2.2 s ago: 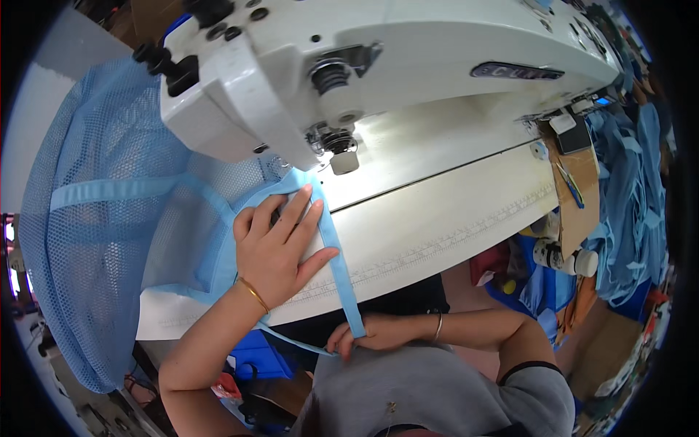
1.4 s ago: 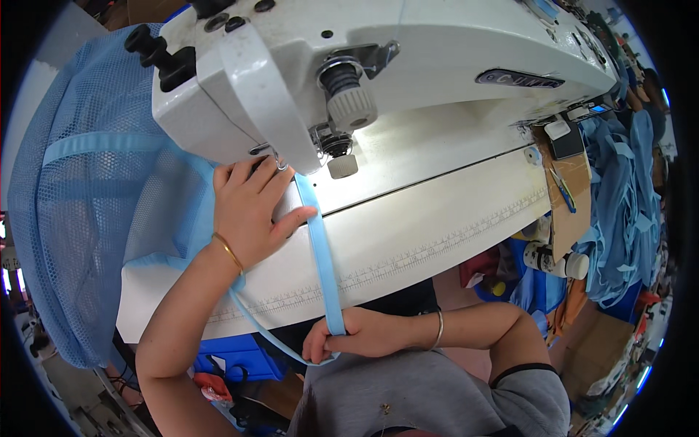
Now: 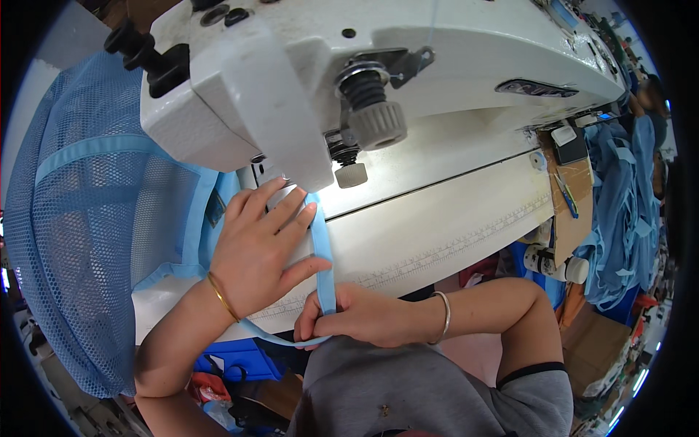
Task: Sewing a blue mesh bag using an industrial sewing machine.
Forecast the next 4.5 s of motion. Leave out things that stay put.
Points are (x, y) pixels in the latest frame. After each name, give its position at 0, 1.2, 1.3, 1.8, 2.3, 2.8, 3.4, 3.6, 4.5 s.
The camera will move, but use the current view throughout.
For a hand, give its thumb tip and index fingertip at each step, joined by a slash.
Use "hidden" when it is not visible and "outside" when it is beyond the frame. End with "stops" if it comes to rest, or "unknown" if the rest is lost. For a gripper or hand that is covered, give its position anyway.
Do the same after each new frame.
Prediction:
blue mesh bag: (104, 213) (88, 218) (89, 223) (99, 219) (145, 270) (142, 264) (134, 245) (128, 241) (132, 251)
left hand: (321, 265)/(306, 211) (253, 217)/(256, 191) (232, 215)/(235, 187) (190, 251)/(177, 232) (273, 340)/(275, 315) (332, 268)/(315, 218) (328, 242)/(304, 192) (324, 235)/(299, 191) (262, 287)/(263, 264)
right hand: (314, 334)/(305, 337) (284, 265)/(278, 264) (283, 265)/(276, 263) (228, 310)/(207, 303) (287, 322)/(275, 317) (314, 318)/(308, 332) (305, 287)/(300, 303) (302, 276)/(298, 291) (296, 235)/(291, 251)

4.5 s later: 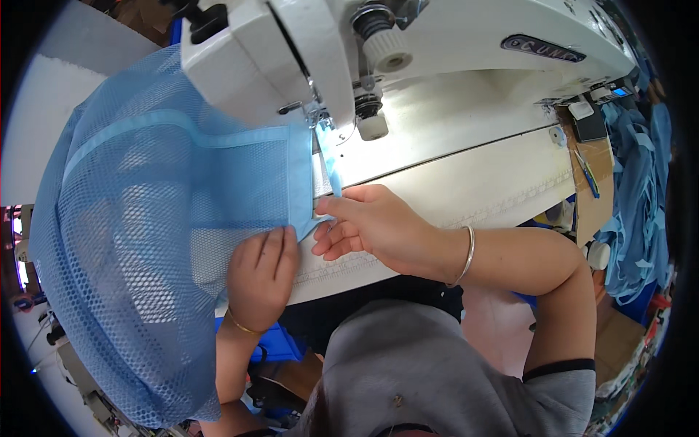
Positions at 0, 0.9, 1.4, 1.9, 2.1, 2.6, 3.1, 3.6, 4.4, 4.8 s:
blue mesh bag: (158, 219) (170, 237) (193, 245) (195, 236) (201, 226) (190, 241) (164, 252) (221, 278) (237, 247) (237, 239)
left hand: (286, 255)/(288, 231) (311, 260)/(311, 247) (340, 280)/(335, 248) (345, 262)/(341, 238) (344, 250)/(340, 224) (373, 336)/(376, 309) (218, 376)/(197, 368) (308, 250)/(317, 216) (343, 249)/(342, 199) (332, 220)/(333, 172)
right hand: (321, 200)/(316, 218) (343, 247)/(339, 234) (366, 252)/(357, 235) (374, 238)/(362, 221) (373, 224)/(365, 210) (360, 217)/(352, 198) (271, 312)/(264, 303) (328, 330)/(320, 330) (364, 326)/(366, 325) (353, 308)/(351, 318)

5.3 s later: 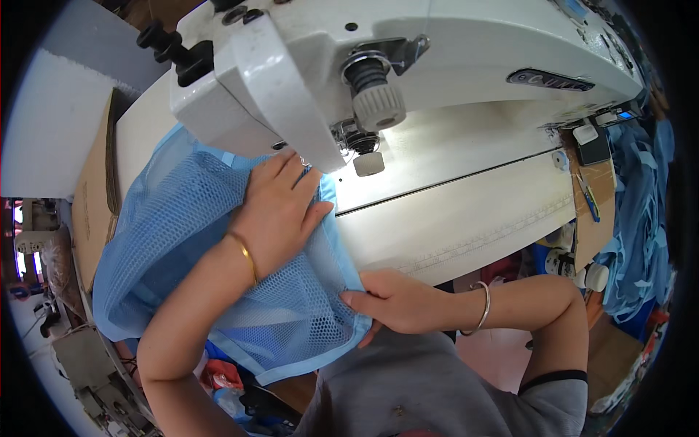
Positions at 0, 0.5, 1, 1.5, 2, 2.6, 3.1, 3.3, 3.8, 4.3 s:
blue mesh bag: (218, 240) (238, 258) (224, 250) (212, 226) (210, 237) (200, 200) (202, 204) (198, 201) (186, 194) (179, 183)
left hand: (326, 216)/(320, 178) (341, 268)/(344, 223) (338, 254)/(340, 205) (330, 223)/(328, 183) (337, 249)/(339, 206) (323, 214)/(322, 183) (331, 248)/(335, 211) (331, 246)/(336, 207) (327, 213)/(332, 180) (330, 252)/(325, 229)
right hand: (342, 299)/(338, 312) (355, 335)/(343, 334) (349, 326)/(341, 326) (343, 295)/(336, 299) (339, 288)/(332, 294) (327, 256)/(322, 266) (328, 273)/(327, 277) (330, 268)/(324, 272) (330, 242)/(319, 246) (366, 226)/(364, 214)

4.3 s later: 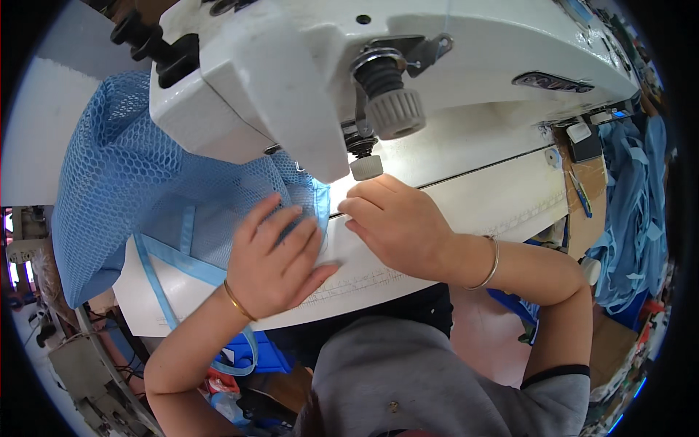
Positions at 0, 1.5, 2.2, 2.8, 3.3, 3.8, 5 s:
blue mesh bag: (164, 191) (156, 223) (153, 232) (149, 201) (153, 177) (127, 157) hidden
left hand: (322, 257)/(316, 234) (308, 204)/(312, 185) (305, 195)/(312, 175) (298, 173)/(298, 166) (302, 168)/(299, 156) (239, 145)/(232, 138) (383, 357)/(403, 344)
right hand: (358, 230)/(355, 217) (356, 211)/(340, 196) (353, 206)/(348, 196) (353, 199)/(355, 194) (353, 198)/(342, 186) (379, 279)/(370, 257) (587, 258)/(584, 260)

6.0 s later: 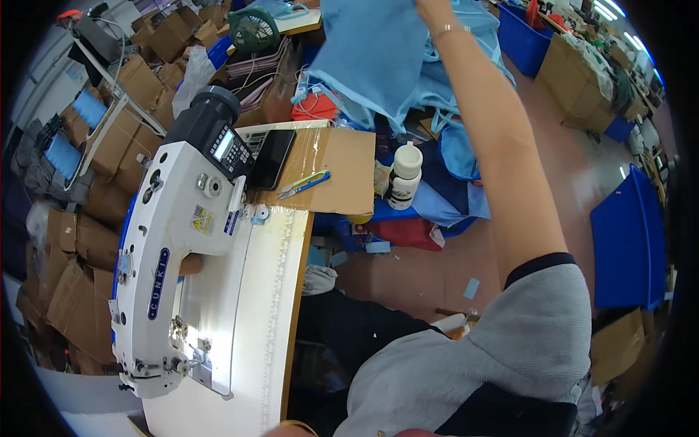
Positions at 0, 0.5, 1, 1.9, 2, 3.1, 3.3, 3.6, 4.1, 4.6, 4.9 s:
blue mesh bag: (371, 55) (324, 157) outside outside outside outside outside outside outside outside outside
left hand: outside (243, 243)/(173, 217) unknown

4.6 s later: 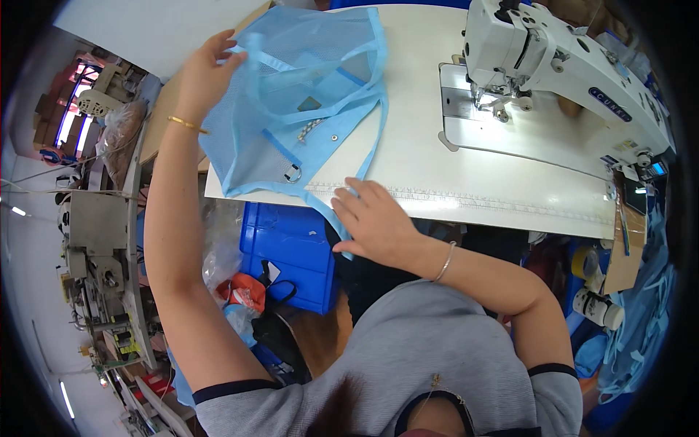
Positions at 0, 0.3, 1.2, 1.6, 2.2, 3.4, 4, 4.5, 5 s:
blue mesh bag: (289, 104) (294, 96) (261, 78) (220, 68) (193, 52) (239, 101) (280, 143) (295, 142) (295, 145)
left hand: (240, 55)/(233, 37) (252, 165)/(235, 149) (135, 92)/(142, 89) (77, 107)/(84, 97) (58, 68)/(66, 60) (137, 122)/(134, 144) (268, 247)/(257, 249) (329, 218)/(309, 209) (331, 168)/(332, 149)
right hand: (340, 247)/(340, 201) (321, 237)/(320, 197) (323, 202)/(322, 207) (331, 7)/(316, 15) (339, 1)/(338, 8) (360, 231)/(359, 243) (354, 175)/(351, 182) (387, 143)/(386, 135) (383, 87)/(388, 70)

